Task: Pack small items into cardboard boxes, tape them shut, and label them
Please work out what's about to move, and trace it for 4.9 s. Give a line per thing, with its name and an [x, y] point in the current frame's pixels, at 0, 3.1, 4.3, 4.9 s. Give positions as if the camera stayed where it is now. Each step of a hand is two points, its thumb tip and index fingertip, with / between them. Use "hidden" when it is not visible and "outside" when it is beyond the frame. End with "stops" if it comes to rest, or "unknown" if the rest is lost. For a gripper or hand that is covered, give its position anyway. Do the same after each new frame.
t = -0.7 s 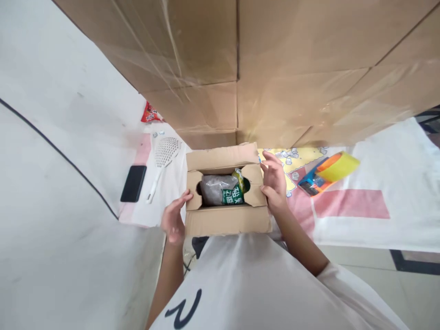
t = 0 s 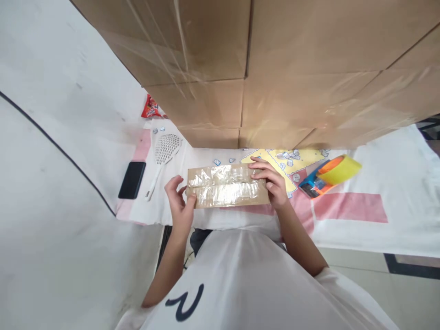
small taped cardboard box: [228, 186] [219, 180] stops
orange and blue tape dispenser with yellow roll: [330, 175] [315, 186] hidden [317, 192]
left hand: [193, 193]/[183, 178] [300, 216]/[301, 208] [282, 218]/[283, 209] [294, 215]/[288, 219]
right hand: [264, 183]/[252, 180] [351, 178]/[312, 170] unknown

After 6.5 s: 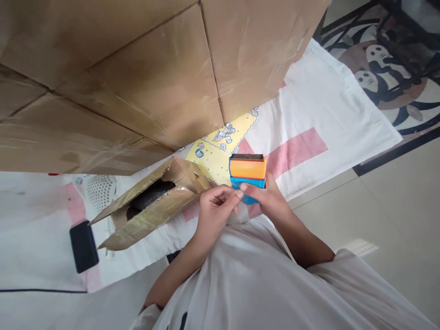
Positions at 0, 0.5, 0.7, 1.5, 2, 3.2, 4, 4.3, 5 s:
orange and blue tape dispenser with yellow roll: [248, 174] [273, 125] [264, 136] [271, 133] stops
strip of clear tape: [240, 211] [239, 210] [235, 212] [201, 233] [143, 275] [151, 211] [137, 215] [130, 232] [131, 251]
left hand: [242, 191]/[239, 204] [242, 195]/[243, 202] [235, 197]/[237, 204] [197, 225]/[201, 221] [123, 253]/[80, 260] [165, 219]/[141, 202] [144, 222]/[136, 210] [117, 241]/[136, 231] [132, 265]/[140, 256]
right hand: [238, 182]/[236, 177] [254, 138]/[262, 134] [242, 159]/[255, 143] [193, 237]/[201, 235] [124, 265]/[146, 260] [140, 210]/[155, 203] [119, 223]/[143, 206] [115, 241]/[141, 219] [118, 250]/[144, 237]

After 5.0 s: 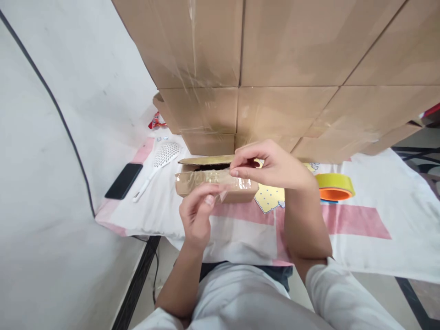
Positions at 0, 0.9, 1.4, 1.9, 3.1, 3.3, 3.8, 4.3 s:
strip of clear tape: [224, 182] [197, 172] [193, 180] [183, 180] [188, 176] stops
left hand: [211, 195]/[221, 191] [190, 187]/[190, 186] [189, 197]/[188, 203] [183, 193]/[181, 199] [186, 181]/[187, 193] [182, 186]/[182, 200] [186, 185]/[185, 201] [185, 187]/[185, 204]
right hand: [229, 171]/[239, 178] [198, 160]/[202, 167] [195, 169]/[196, 177] [187, 164]/[192, 171] [191, 163]/[197, 169] stops

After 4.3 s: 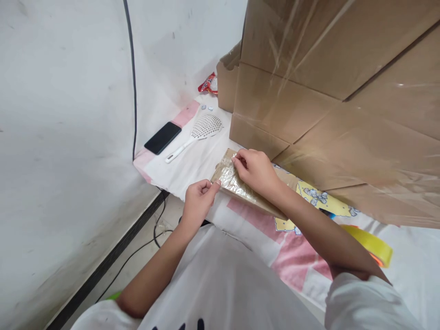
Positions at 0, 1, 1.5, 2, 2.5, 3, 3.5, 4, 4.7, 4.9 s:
left hand: [221, 181]/[215, 196] [217, 171]/[217, 178] [217, 176]/[212, 184] [217, 177]/[212, 183] [216, 176]/[212, 184] [220, 187]/[223, 181] [219, 192]/[224, 183] [219, 200]/[222, 182] [227, 204]/[236, 191] [227, 196]/[235, 180]
right hand: [235, 159]/[237, 167] [240, 152]/[241, 159] [236, 155]/[238, 163] [236, 157]/[240, 164] [234, 158]/[241, 153] [228, 189]/[214, 180] [231, 189]/[218, 168] [233, 173]/[226, 155] [231, 182]/[226, 164] [240, 167]/[231, 159]

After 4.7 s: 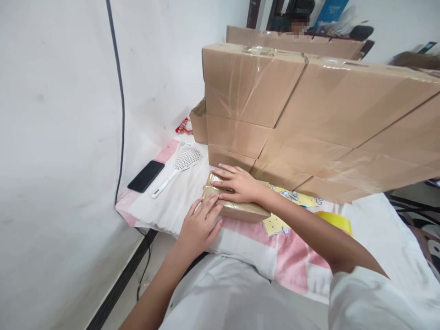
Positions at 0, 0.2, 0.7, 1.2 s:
left hand: [219, 217]/[224, 203] [218, 210]/[221, 195] [216, 205]/[218, 190] [217, 206]/[212, 191]
right hand: [219, 197]/[212, 184] [222, 182]/[214, 178] [324, 216]/[317, 209] [313, 233]/[310, 228]

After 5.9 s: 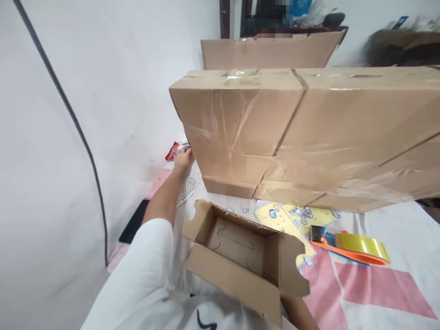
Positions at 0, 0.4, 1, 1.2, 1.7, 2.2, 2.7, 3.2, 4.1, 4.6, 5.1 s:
orange and blue tape dispenser with yellow roll: [352, 247] [352, 247] [352, 247] [352, 247] [352, 247] [352, 247] [352, 248] [347, 246] [331, 249] [313, 246] [325, 246]
small cardboard box with notched flaps: hidden hidden hidden [235, 258] [241, 251] [242, 250] [235, 234] [239, 229] stops
red snack packet: [176, 151] [200, 181] [263, 260] [249, 243] stops

